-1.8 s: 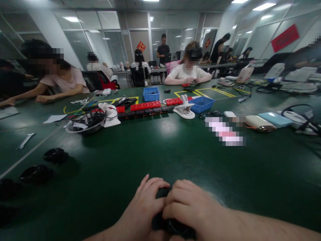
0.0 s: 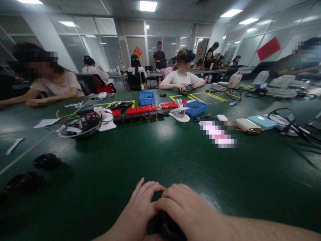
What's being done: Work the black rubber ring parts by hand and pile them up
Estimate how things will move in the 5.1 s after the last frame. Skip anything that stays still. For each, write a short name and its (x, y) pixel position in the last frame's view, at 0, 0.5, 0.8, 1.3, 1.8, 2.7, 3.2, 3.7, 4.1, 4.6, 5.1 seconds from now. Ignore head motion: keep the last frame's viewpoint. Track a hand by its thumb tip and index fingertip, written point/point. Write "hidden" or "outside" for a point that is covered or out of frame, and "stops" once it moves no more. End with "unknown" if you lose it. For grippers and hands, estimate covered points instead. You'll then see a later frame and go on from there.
left hand: (163, 240)/(172, 202) (160, 235)/(172, 204) outside/(173, 202) (160, 233)/(172, 203) (166, 240)/(175, 201) (160, 227)/(173, 200) (167, 237)/(171, 198) (159, 225)/(169, 196) (161, 230)/(168, 193) (158, 225)/(169, 199) (163, 230)/(170, 194)
right hand: outside/(154, 212) outside/(157, 230) outside outside/(156, 221) outside outside outside/(157, 197) (159, 240)/(159, 234) (163, 240)/(157, 218) (162, 238)/(160, 225) (167, 240)/(157, 218)

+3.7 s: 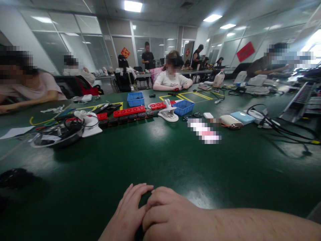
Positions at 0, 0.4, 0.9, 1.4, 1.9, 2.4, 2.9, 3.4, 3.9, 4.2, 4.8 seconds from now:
left hand: (149, 231)/(158, 199) (151, 236)/(157, 196) (148, 232)/(158, 202) (153, 236)/(159, 197) (152, 236)/(159, 199) (156, 240)/(160, 200) (154, 238)/(159, 203) (154, 238)/(159, 200) (152, 235)/(160, 200) (154, 236)/(160, 197) (151, 236)/(160, 199)
right hand: outside outside/(141, 226) outside/(146, 232) outside/(141, 227) outside/(142, 215) outside/(146, 212) outside/(145, 226) outside/(144, 208) outside/(144, 231) outside/(138, 223) outside/(144, 237)

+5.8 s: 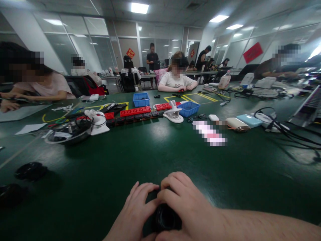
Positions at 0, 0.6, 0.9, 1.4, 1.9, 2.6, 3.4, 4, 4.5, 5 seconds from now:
black rubber ring: (165, 216) (161, 220) (162, 217) (162, 221) (165, 216) (158, 221) (159, 220) (164, 217) (160, 216) (165, 215)
left hand: (158, 235)/(165, 200) (158, 230)/(165, 195) (160, 233)/(162, 197) (153, 228)/(162, 196) (159, 233)/(164, 194) (159, 232)/(164, 197) (158, 234)/(166, 198) (162, 239)/(163, 200) (157, 230)/(166, 200) (163, 239)/(165, 203)
right hand: outside/(156, 202) outside/(148, 230) outside/(154, 209) outside/(155, 225) outside/(154, 211) outside/(153, 240) outside outside/(160, 213) outside outside/(160, 212)

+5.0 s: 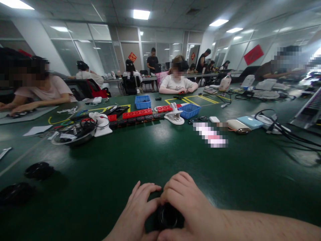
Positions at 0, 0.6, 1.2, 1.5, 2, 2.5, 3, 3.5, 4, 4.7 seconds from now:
black rubber ring: (167, 214) (162, 217) (166, 217) (166, 220) (165, 223) (169, 226) (167, 226) (167, 225) (166, 221) (162, 231)
left hand: (165, 238)/(167, 203) (164, 235)/(169, 199) (161, 233)/(169, 202) (161, 234)/(168, 202) (165, 237)/(169, 199) (160, 230)/(173, 216) outside/(163, 196) outside/(171, 210) outside/(163, 189) outside/(168, 225)
right hand: outside/(163, 210) outside outside/(158, 212) outside/(157, 227) outside/(150, 227) outside outside/(158, 220) outside/(158, 233) outside/(151, 211) outside

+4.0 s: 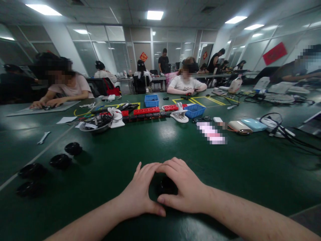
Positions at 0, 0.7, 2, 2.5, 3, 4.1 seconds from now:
black rubber ring: (165, 185) (161, 191) (159, 190) (161, 190) (157, 189) (158, 186)
left hand: (166, 215)/(165, 168) (158, 208)/(166, 191) (160, 217)/(166, 172) (161, 205)/(158, 189) (162, 214)/(159, 178) (166, 212)/(158, 173)
right hand: (159, 202)/(155, 176) (166, 207)/(155, 205) (157, 200)/(147, 190) (160, 201)/(148, 191) (155, 201)/(148, 182) (154, 191)/(152, 175)

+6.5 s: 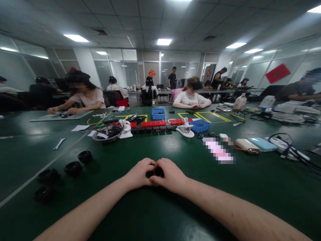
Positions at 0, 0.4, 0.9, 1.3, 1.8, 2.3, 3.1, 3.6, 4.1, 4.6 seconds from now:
black rubber ring: (156, 172) (157, 178) (158, 179) (158, 180) (157, 184) (161, 190) (157, 192) (160, 192) (158, 198) (161, 197)
left hand: (157, 185)/(159, 175) (155, 189)/(164, 178) (158, 197)/(158, 170) (157, 192)/(161, 177) (155, 201)/(165, 176) (160, 208)/(154, 175) (156, 205)/(164, 189) (163, 206)/(158, 183) (155, 210)/(164, 199) (166, 219)/(160, 185)
right hand: (153, 180)/(155, 171) (157, 186)/(151, 186) (151, 185)/(156, 171) (156, 187)/(156, 176) (155, 194)/(148, 185) (160, 179)/(162, 168) (153, 205)/(148, 196) (149, 199)/(155, 186) (160, 207)/(152, 206) (150, 206)/(157, 187)

